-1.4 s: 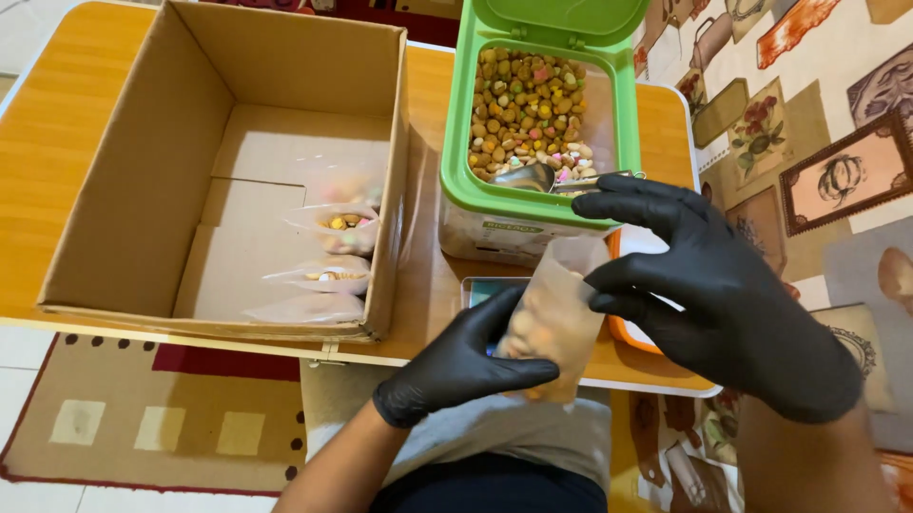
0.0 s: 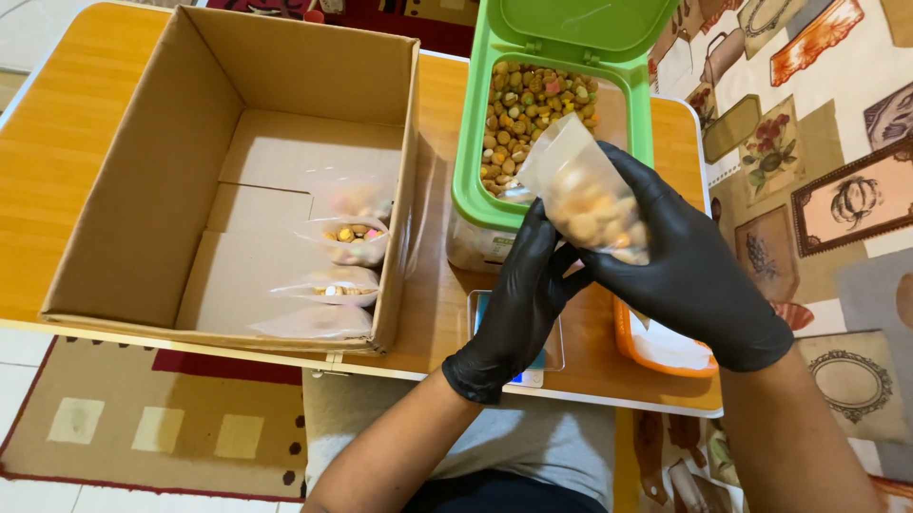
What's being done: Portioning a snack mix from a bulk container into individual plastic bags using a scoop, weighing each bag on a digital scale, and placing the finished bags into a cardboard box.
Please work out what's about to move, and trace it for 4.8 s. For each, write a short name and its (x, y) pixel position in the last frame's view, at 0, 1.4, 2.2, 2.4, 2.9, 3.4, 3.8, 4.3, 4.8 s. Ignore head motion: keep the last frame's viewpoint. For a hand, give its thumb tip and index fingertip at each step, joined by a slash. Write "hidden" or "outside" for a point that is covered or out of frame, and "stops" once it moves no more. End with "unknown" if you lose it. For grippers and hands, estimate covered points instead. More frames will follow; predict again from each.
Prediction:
clear plastic bag of snack mix: (589, 197) (605, 199) (551, 320) (554, 386) (554, 423) (562, 432) (564, 416) (583, 386) (552, 337)
left hand: (551, 219)/(571, 183) (548, 192)/(594, 174) (545, 345)/(561, 296) (528, 416)/(555, 361) (523, 484)/(553, 389) (513, 489)/(556, 394) (514, 468)/(554, 400) (491, 343)/(515, 344) (480, 321)/(470, 302)
right hand: (583, 255)/(595, 150) (608, 232)/(608, 145) (643, 343)/(658, 239) (644, 382)/(606, 329) (623, 401)/(588, 408) (575, 371)/(543, 360) (599, 348)/(561, 329) (648, 347)/(585, 348) (600, 324)/(582, 299)

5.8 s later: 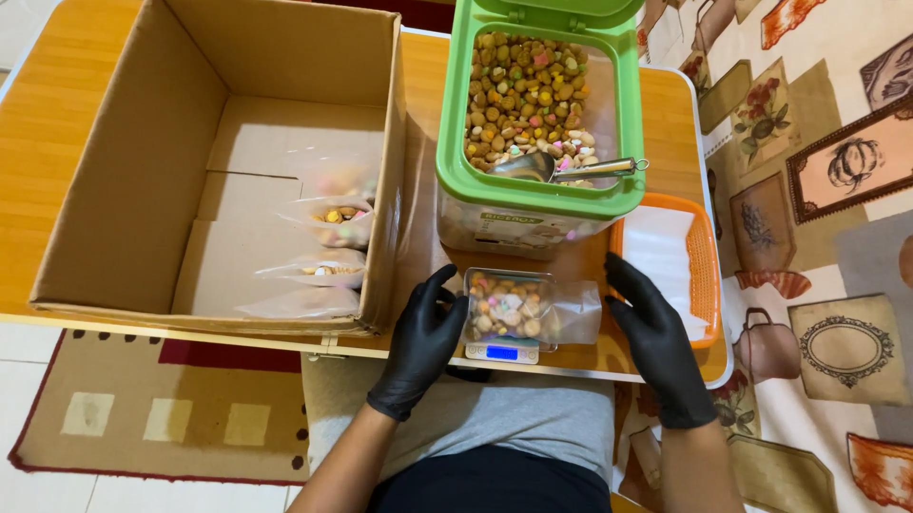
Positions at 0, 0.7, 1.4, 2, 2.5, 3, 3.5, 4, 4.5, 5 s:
clear plastic bag of snack mix: (528, 309) (528, 309) (528, 309) (528, 309) (529, 310) (526, 309) (543, 301) (558, 269) (598, 211) (591, 173)
left hand: (465, 299)/(453, 270) (470, 306)/(471, 280) (467, 305)/(468, 279) (472, 311)/(469, 282) (470, 309)/(467, 281) (467, 309)/(465, 281) (521, 337)/(498, 257) (560, 330)/(549, 257) (566, 268)/(546, 188) (547, 188)/(562, 141)
right hand: (615, 302)/(615, 257) (609, 299)/(619, 258) (623, 304)/(641, 270) (603, 308)/(598, 307) (600, 306)/(596, 306) (591, 307)/(582, 309) (592, 310)/(586, 295) (636, 240)/(672, 149) (577, 234)/(601, 172) (584, 193)/(577, 167)

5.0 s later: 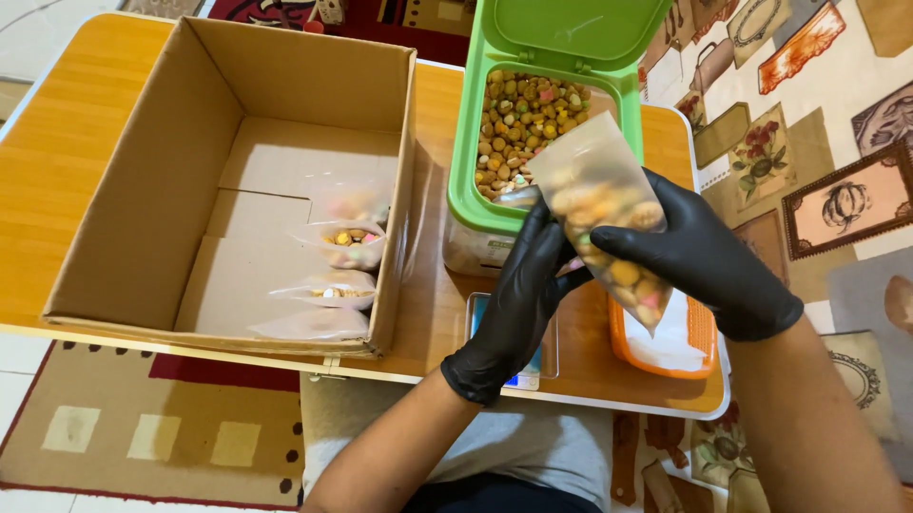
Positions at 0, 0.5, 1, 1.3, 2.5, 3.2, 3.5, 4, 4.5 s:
left hand: (561, 224)/(573, 180) (557, 213)/(566, 175) (550, 204)/(570, 169) (525, 193)/(574, 175) (554, 207)/(585, 178) (538, 199)/(584, 176) (533, 195)/(585, 179) stops

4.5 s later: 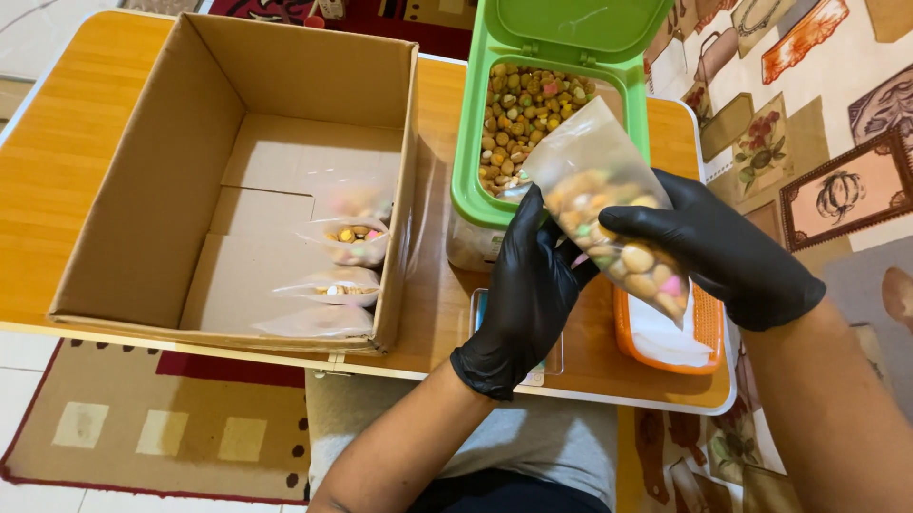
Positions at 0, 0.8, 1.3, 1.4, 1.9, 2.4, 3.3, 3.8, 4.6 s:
clear plastic bag of snack mix: (609, 209) (536, 374) (536, 368) (532, 355) (538, 367) (528, 375) (529, 386) (551, 344) (535, 329)
left hand: (534, 190)/(589, 175) (524, 368)/(550, 344) (490, 415)/(526, 359) (495, 372)/(527, 327) (466, 358)/(526, 346) (467, 366)/(510, 339) (476, 375)/(513, 348) (464, 335)/(487, 340) (478, 326)/(471, 300)
right hand: (601, 218)/(579, 206) (642, 335)/(614, 263) (624, 355)/(608, 354) (614, 367)/(603, 361) (594, 353)/(577, 253) (606, 336)/(562, 265) (580, 343)/(549, 306) (621, 316)/(575, 307) (593, 311)/(573, 289)

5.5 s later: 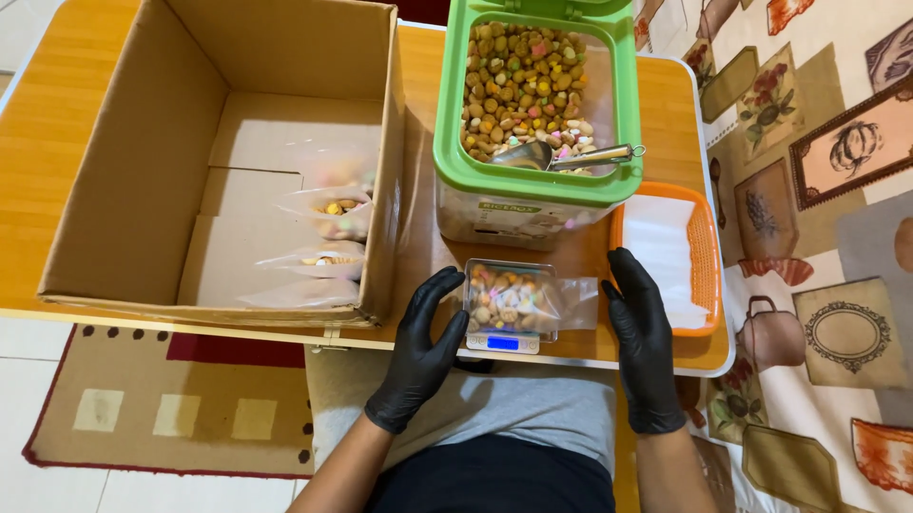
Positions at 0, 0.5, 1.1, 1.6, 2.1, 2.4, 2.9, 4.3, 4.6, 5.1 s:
clear plastic bag of snack mix: (528, 302) (528, 302) (528, 302) (529, 302) (534, 304) (512, 330) (475, 347) (479, 360) (471, 349) (485, 339)
left hand: (463, 312)/(460, 277) (466, 311)/(466, 278) (465, 310)/(466, 279) (470, 319)/(472, 290) (444, 325)/(455, 313) (444, 313)/(495, 317) (443, 331)/(485, 311) (434, 340)/(468, 328) (424, 333)/(423, 345) (420, 329)/(463, 316)
right hand: (614, 296)/(625, 255) (612, 300)/(622, 260) (608, 300)/(621, 263) (587, 317)/(584, 309) (573, 299)/(571, 293) (571, 317)/(555, 316) (504, 322)/(526, 349) (522, 328)/(502, 298) (515, 304)/(544, 317) (525, 362)/(542, 302)

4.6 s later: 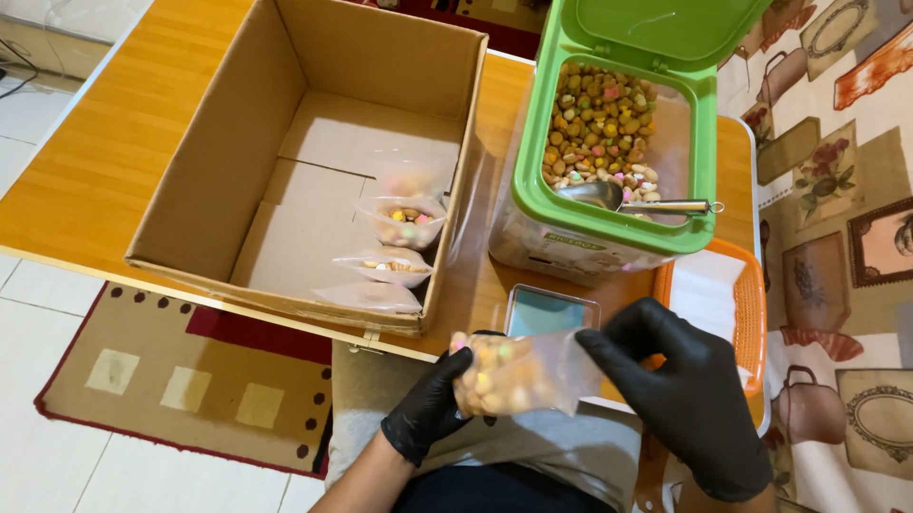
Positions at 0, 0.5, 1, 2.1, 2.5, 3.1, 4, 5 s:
clear plastic bag of snack mix: (524, 373) (526, 364) (529, 379) (539, 386) (540, 396) (522, 385) (576, 410) (581, 420)
left hand: (470, 350)/(465, 361) (464, 344)/(504, 338) (468, 342)/(517, 346) (477, 351)/(511, 352) (482, 358)/(517, 372) (484, 349)/(511, 378) (579, 459)/(597, 421) (563, 391)/(558, 413)
right hand: (584, 337)/(611, 354) (593, 397)/(617, 340) (594, 410)/(562, 395) (617, 379)/(581, 341) (571, 359)/(589, 352) (634, 354)/(591, 309) (601, 446)/(602, 448) (622, 430)/(627, 418)

